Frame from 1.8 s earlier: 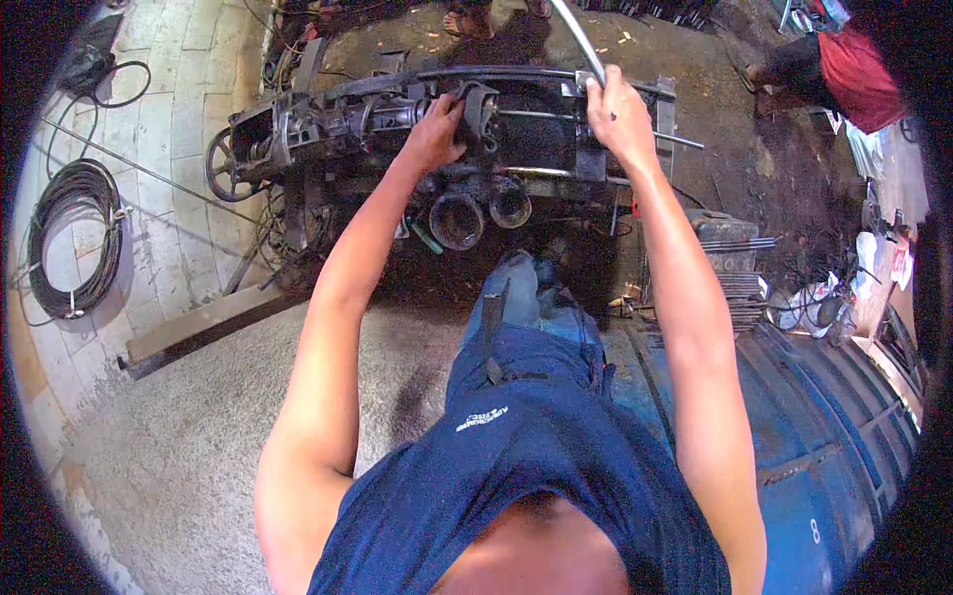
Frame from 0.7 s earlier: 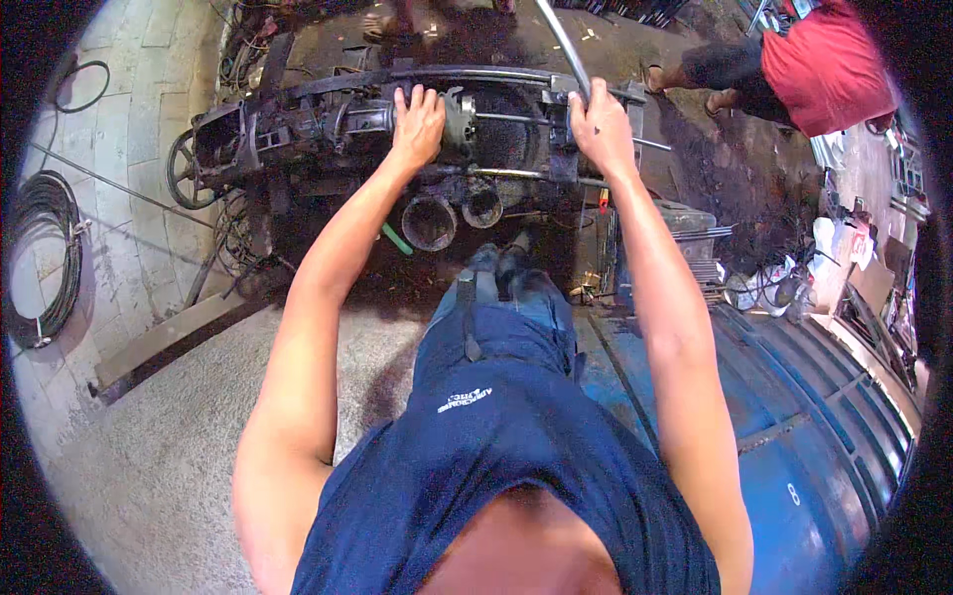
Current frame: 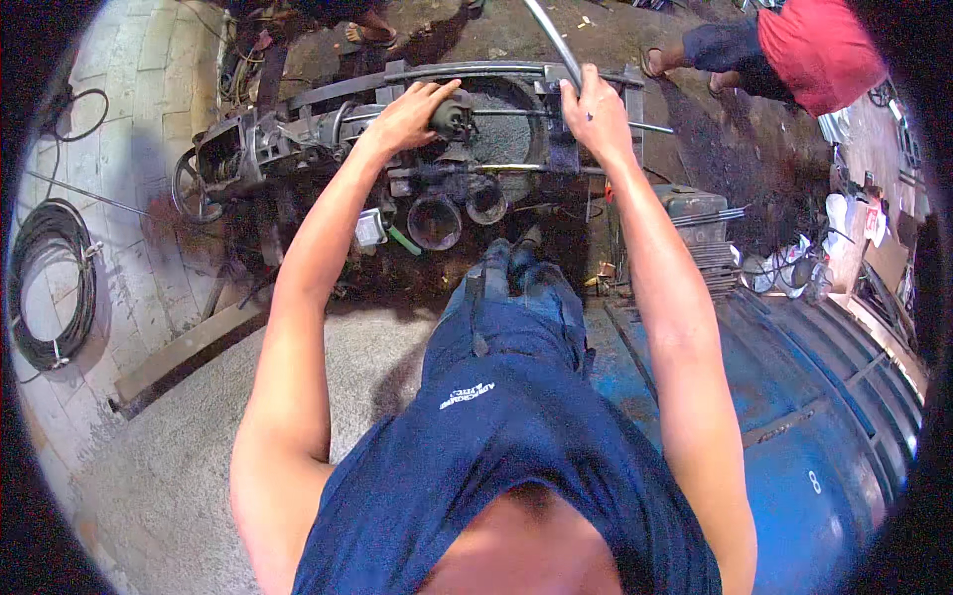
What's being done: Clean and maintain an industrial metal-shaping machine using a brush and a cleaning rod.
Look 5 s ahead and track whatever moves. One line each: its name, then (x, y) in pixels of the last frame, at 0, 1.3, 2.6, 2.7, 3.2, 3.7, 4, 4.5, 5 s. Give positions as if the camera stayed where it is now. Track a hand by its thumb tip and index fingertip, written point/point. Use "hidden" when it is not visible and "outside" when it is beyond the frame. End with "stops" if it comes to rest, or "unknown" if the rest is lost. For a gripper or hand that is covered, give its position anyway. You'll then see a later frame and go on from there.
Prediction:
dark green rag: (444, 116) (424, 64) (461, 117) (461, 119) (464, 123) (465, 119) (465, 118) (482, 117) (509, 111)
long steel lever bar: (581, 80) (584, 88) (559, 76) (558, 71) (562, 78) (568, 106) stops
left hand: (425, 124)/(457, 81) (406, 93)/(430, 70) (436, 141)/(441, 88) (434, 134)/(439, 94) (428, 112)/(431, 104) (425, 109)/(428, 109) (428, 110)/(429, 109) (447, 108)/(445, 111) (471, 106)/(471, 107)
right hand: (567, 83)/(583, 81) (569, 81)/(585, 80) (572, 82)/(590, 79) (572, 80)/(590, 78) (574, 82)/(592, 65) (563, 136)/(595, 129) (554, 124)/(595, 111) (569, 122)/(597, 121) (601, 130)/(640, 127)

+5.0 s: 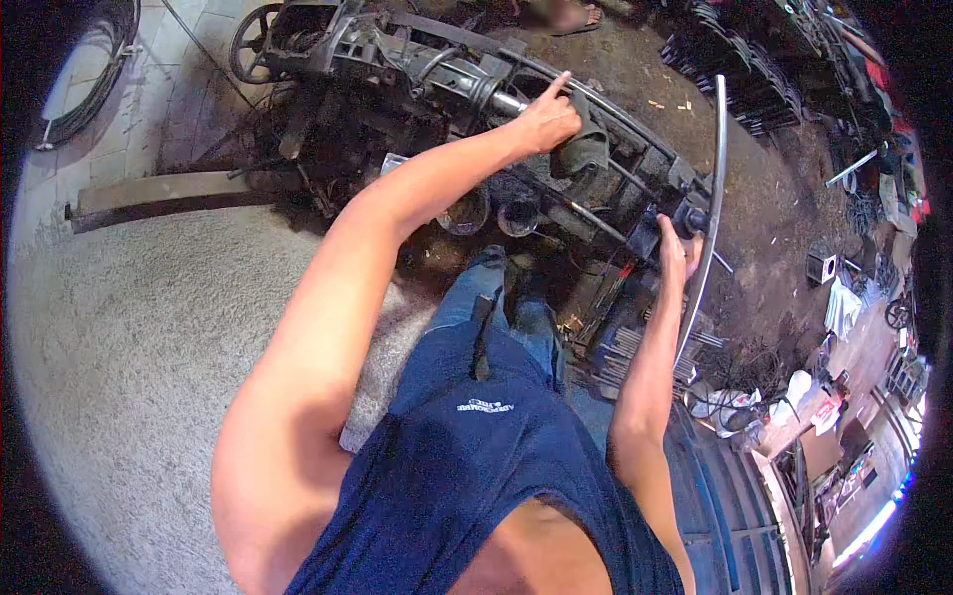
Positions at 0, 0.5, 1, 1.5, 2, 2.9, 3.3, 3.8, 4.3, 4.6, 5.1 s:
dark green rag: (584, 146) (575, 149) (522, 88) (426, 65) (411, 5) (413, 56) (435, 53) (413, 60) stops
long steel lever bar: (716, 208) (716, 208) (716, 208) (716, 208) (716, 208) (713, 233) (709, 224) (709, 210) (708, 217) (708, 229) (701, 242)
left hand: (563, 125)/(562, 125) (557, 121)/(556, 122) (473, 91)/(482, 77) (405, 92)/(405, 44) (379, 14)/(374, 6) (429, 63)/(396, 24) (437, 76)/(410, 41) (420, 201)/(426, 199) (417, 182)/(423, 194) (429, 191)/(415, 197) (439, 78)/(422, 37)
right hand: (660, 217)/(691, 233) (659, 214)/(688, 227) (639, 245)/(659, 240) (630, 245)/(638, 232) (613, 254)/(617, 241) (709, 216)/(740, 204) (700, 210)/(724, 194) (703, 209)/(721, 196) (701, 211)/(721, 200) (697, 210)/(720, 205) (602, 274)/(612, 271)

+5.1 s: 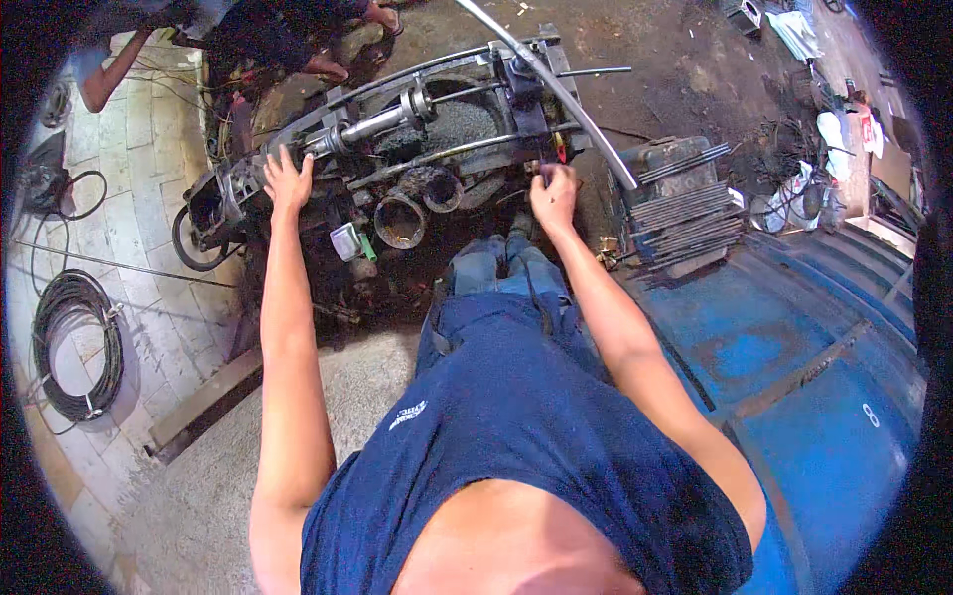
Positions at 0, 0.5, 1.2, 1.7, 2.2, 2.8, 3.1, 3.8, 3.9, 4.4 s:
small wooden-handled brush: hidden (553, 140) (532, 200) (419, 234) (418, 236) (432, 212) (427, 217) (458, 195) (452, 204) (452, 201)
left hand: (309, 160)/(277, 148) (317, 172)/(280, 161) (332, 185)/(293, 172) (331, 206)/(295, 188) (331, 211)/(295, 195) unknown
right hand: (537, 173)/(543, 164) (547, 147)/(558, 160) (549, 215)/(544, 218) (446, 240)/(442, 231) (438, 246)/(432, 236) (452, 211)/(453, 210) (445, 226)/(452, 221) (470, 204)/(474, 201) (465, 211)/(470, 209) (465, 202)/(467, 197)

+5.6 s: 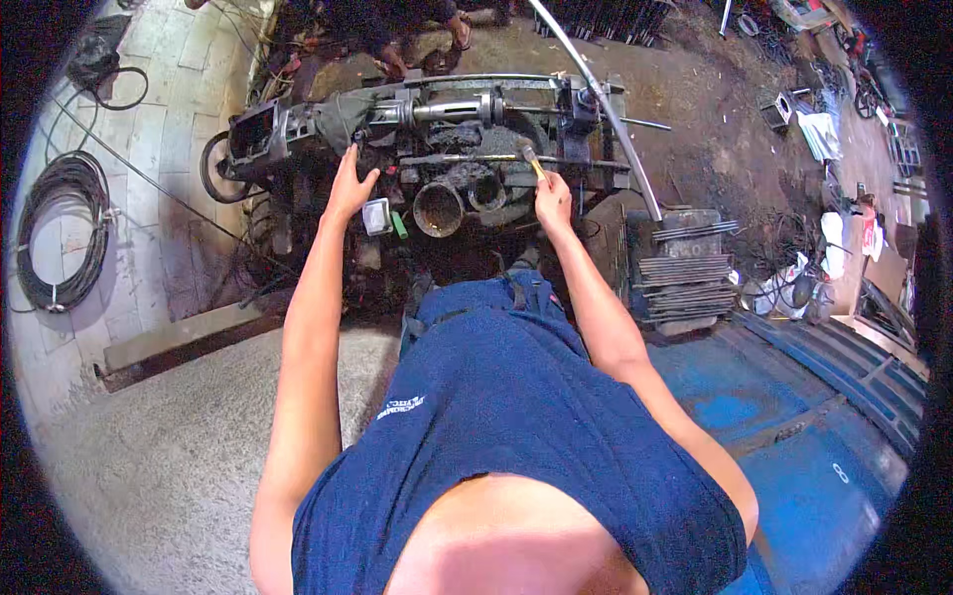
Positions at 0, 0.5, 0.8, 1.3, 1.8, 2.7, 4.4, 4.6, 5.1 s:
small wooden-handled brush: (535, 164) (520, 168) (518, 168) (527, 173) (525, 126) (532, 176) (529, 166) (529, 167) (526, 128)
left hand: (372, 173)/(349, 146) (374, 183)/(346, 157) (373, 177)/(345, 152) (357, 132)/(347, 107) (360, 134)/(353, 107) (406, 228)/(394, 223) (406, 230)/(404, 225) stops
right hand: (538, 176)/(542, 172) (528, 183)/(528, 182) (530, 186)/(529, 186) (528, 187)/(534, 184) (524, 147)/(534, 133) (533, 189)/(539, 179) (535, 184)/(538, 188) (534, 184)/(538, 189) (527, 143)/(532, 152)

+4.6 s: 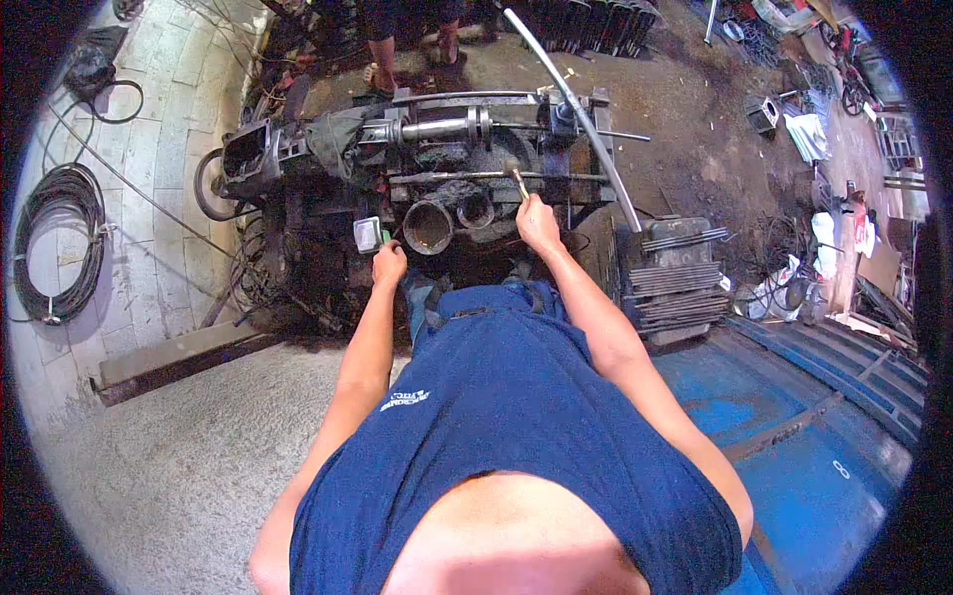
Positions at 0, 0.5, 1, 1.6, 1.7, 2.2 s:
small wooden-handled brush: (520, 183) (516, 144) (514, 177) stops
right hand: (524, 200)/(529, 205) (518, 159)/(522, 168) (517, 193)/(523, 201) (521, 204)/(528, 209) stops

